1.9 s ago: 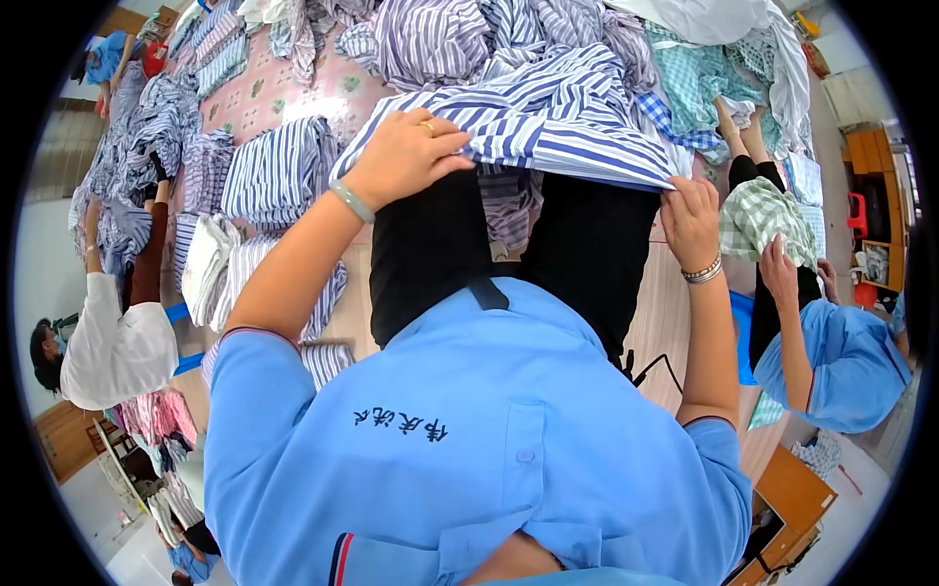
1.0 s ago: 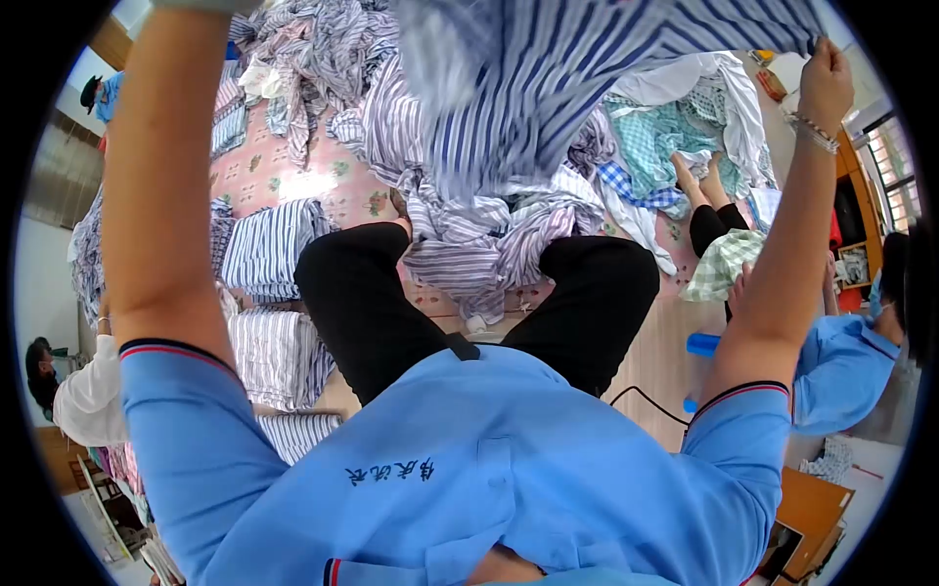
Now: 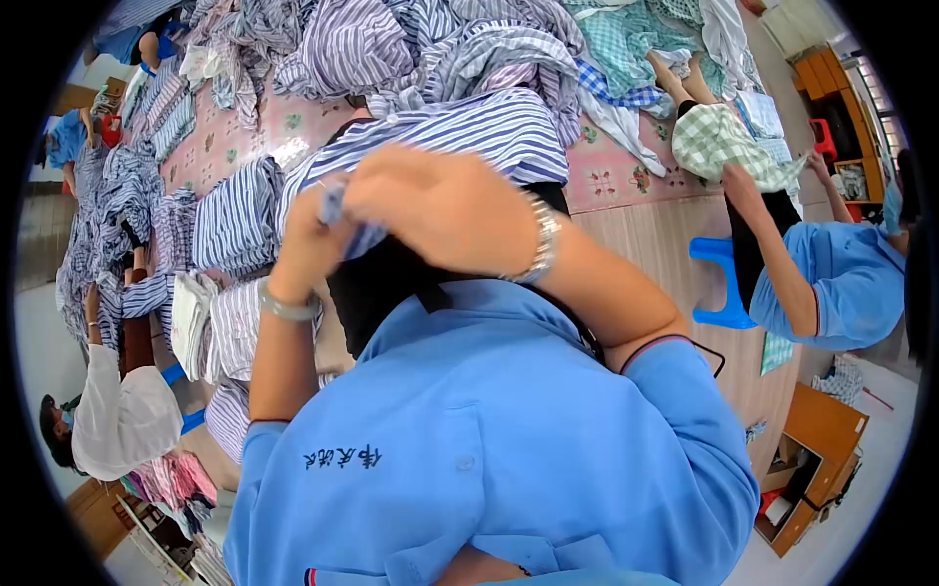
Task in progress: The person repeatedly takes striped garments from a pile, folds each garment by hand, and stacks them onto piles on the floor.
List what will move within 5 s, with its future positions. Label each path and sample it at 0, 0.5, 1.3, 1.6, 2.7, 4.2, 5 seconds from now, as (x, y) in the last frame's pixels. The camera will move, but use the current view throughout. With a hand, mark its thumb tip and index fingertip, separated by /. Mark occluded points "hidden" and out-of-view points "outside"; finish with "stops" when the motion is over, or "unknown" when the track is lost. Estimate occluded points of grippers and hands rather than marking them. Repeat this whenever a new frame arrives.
blue and white striped shirt: (462, 135) (411, 140) (434, 166) (433, 166) (419, 103) (449, 143) (307, 11)
left hand: (353, 213)/(353, 186) (287, 118)/(305, 123) (202, 194)/(213, 185) (223, 185)/(238, 176) (169, 226)/(178, 208) (139, 227)/(151, 209) (102, 92)/(112, 81)
right hand: (403, 206)/(380, 192) (564, 137)/(555, 145) (699, 129)/(681, 127) (618, 118)/(605, 121) outside (599, 106)/(595, 106) outside

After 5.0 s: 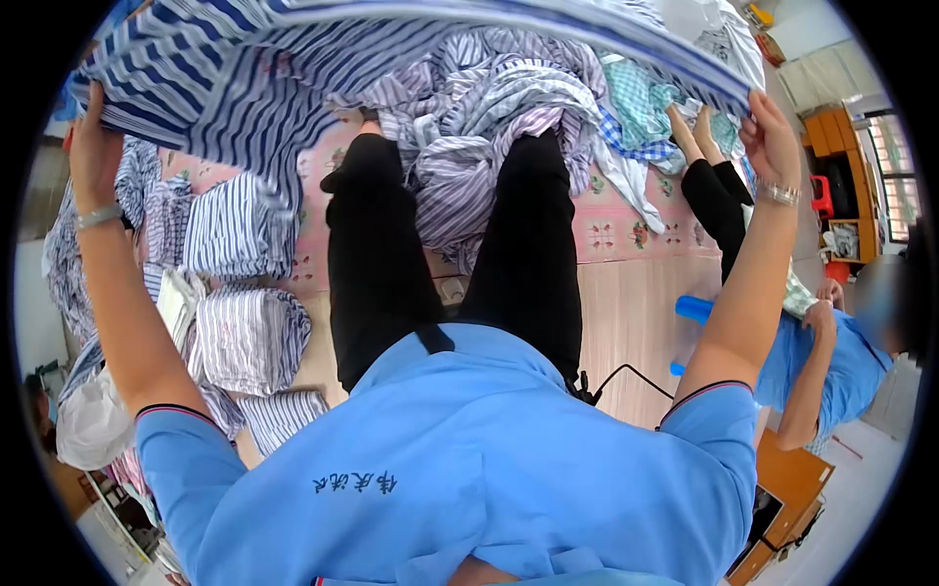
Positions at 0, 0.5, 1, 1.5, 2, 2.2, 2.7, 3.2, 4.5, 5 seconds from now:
blue and white striped shirt: (337, 51) (420, 207) (402, 264) (411, 227) (395, 237) (405, 240) (432, 238) (447, 237) (481, 226) (444, 248)
left hand: (96, 95)/(110, 80) (223, 299)/(228, 292) (257, 267)/(273, 259) (315, 290)/(322, 276) (223, 297)/(238, 270) (225, 301)/(238, 273) (417, 282)/(422, 240) (367, 217)/(377, 202) (378, 215)/(378, 223) (379, 170)/(369, 173)
right hand: (751, 98)/(742, 93) (660, 261)/(656, 261) (616, 249)/(618, 247) (340, 290)/(320, 267) (326, 292)/(316, 268) (338, 295)/(328, 271) (377, 366)/(374, 344) (425, 233)/(431, 193) (576, 211)/(566, 195) (527, 180)/(535, 176)

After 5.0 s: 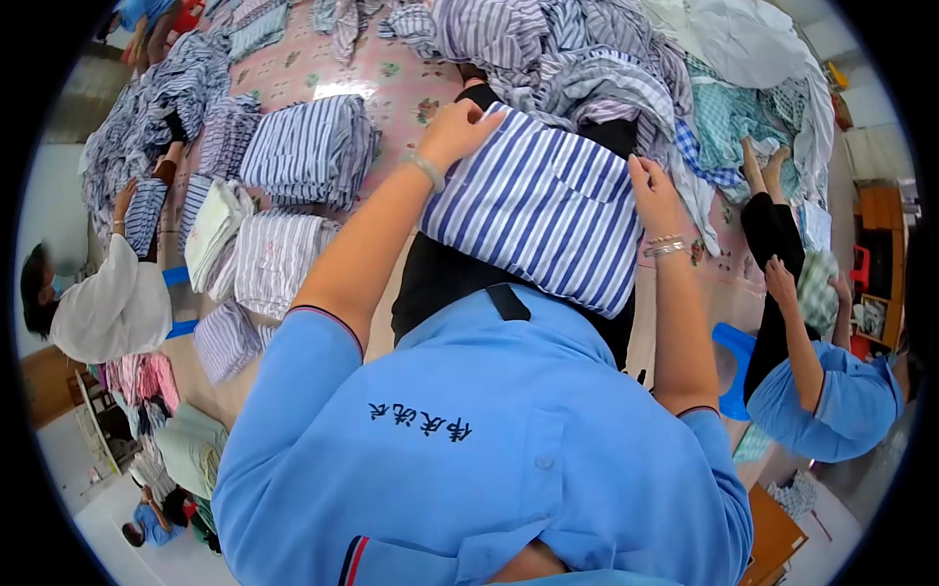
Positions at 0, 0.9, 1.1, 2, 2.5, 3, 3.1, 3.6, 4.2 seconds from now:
blue and white striped shirt: (540, 205) (525, 214) (414, 115) (301, 119) stops
purple and white striped pants: hidden hidden (507, 159) (511, 150) (576, 143) (445, 228) (441, 196) (558, 189) (555, 167)
left hand: (494, 115)/(480, 116) (537, 160)/(541, 156) (357, 113)/(372, 115) (312, 181)/(306, 184) (523, 149)/(531, 167) (357, 79)/(409, 47) (357, 74)/(407, 46) (495, 132)/(501, 136) (565, 124)/(574, 126)
right hand: (632, 162)/(636, 162) (684, 197)/(680, 190) (681, 195)/(680, 188) (534, 152)/(538, 137) (526, 185)/(529, 181) (575, 168)/(569, 122) (564, 129)/(554, 88) (587, 215)/(576, 199) (611, 176)/(612, 149)

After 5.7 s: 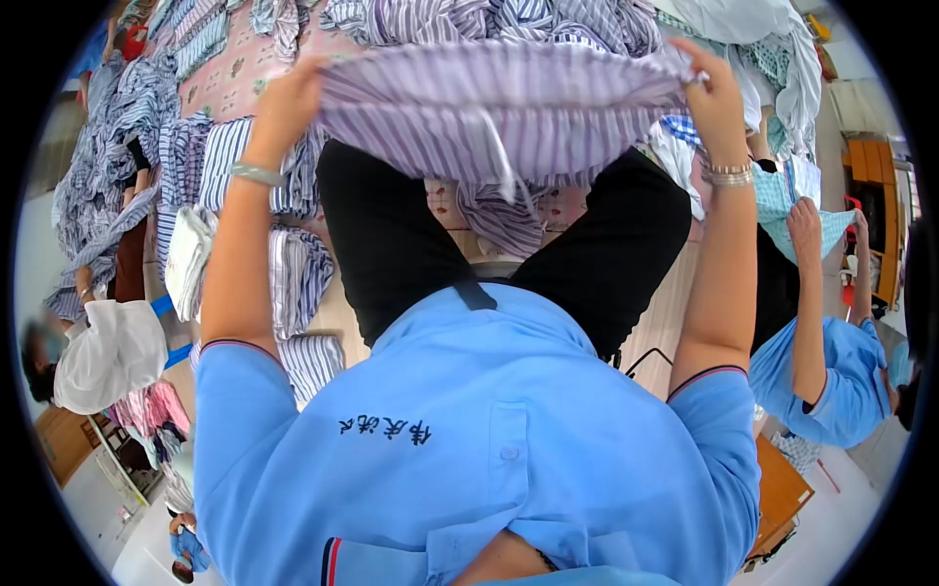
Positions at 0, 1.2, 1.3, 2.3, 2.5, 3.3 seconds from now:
purple and white striped pants: (499, 114) (500, 118) (500, 109) (499, 112) (490, 106) (588, 160)
left hand: (316, 80)/(330, 65) (348, 161)/(359, 142) (328, 136)/(341, 117) (396, 85)/(396, 95) (515, 165)/(513, 156) (532, 124)/(552, 116)
right hand: (686, 79)/(674, 50) (663, 153)/(660, 137) (682, 143)/(677, 128) (619, 98)/(613, 92) (520, 156)/(522, 156) (699, 236)/(706, 218)

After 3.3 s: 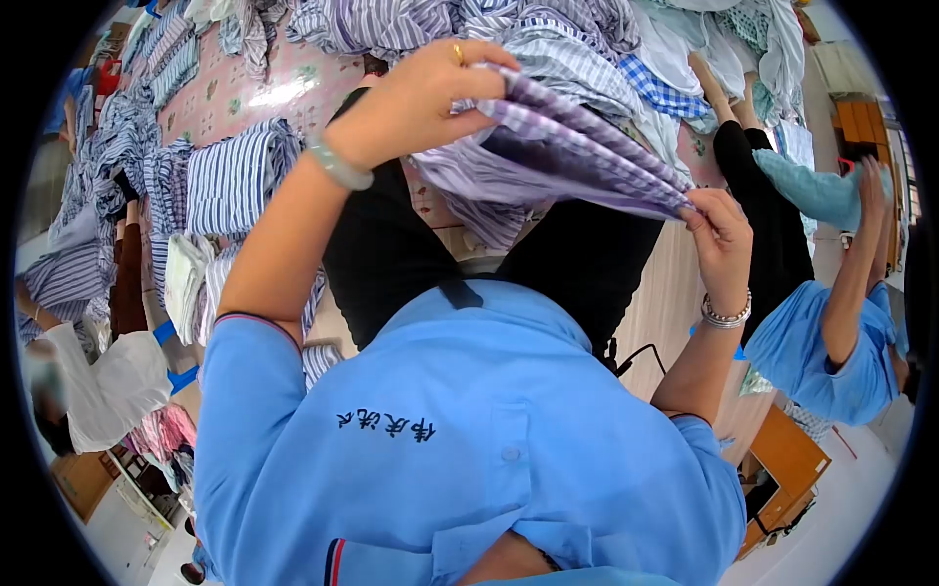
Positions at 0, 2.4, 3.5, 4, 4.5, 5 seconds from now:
purple and white striped pants: (550, 146) (707, 86) (608, 148) (502, 169) (437, 216) (413, 144)

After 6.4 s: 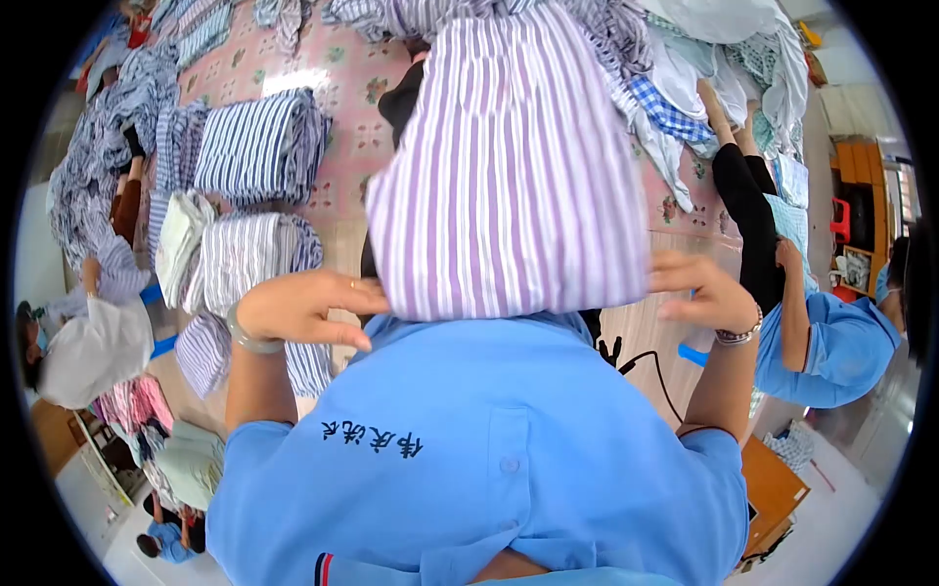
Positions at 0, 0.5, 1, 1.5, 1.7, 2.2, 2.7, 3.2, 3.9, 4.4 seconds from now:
purple and white striped pants: (506, 183) (497, 191) (528, 38) (498, 174) (495, 181) (495, 182) (222, 245) (243, 264) (249, 232) (249, 232)
left hand: (363, 322)/(375, 297) (446, 95)/(439, 115) outside (413, 188)/(399, 169) (489, 153)/(499, 109) (505, 126)/(495, 102) (180, 244)/(192, 235) (215, 294)/(216, 296) (209, 180)/(187, 178) (413, 88)/(421, 72)
right hand: (668, 294)/(658, 272) (560, 106)/(561, 122) (735, 56)/(708, 26) (600, 196)/(602, 180) (564, 160)/(572, 121) (599, 120)/(601, 102) (584, 114)/(578, 106) (532, 146)/(525, 142) (528, 119)/(547, 112) (568, 66)/(575, 67)

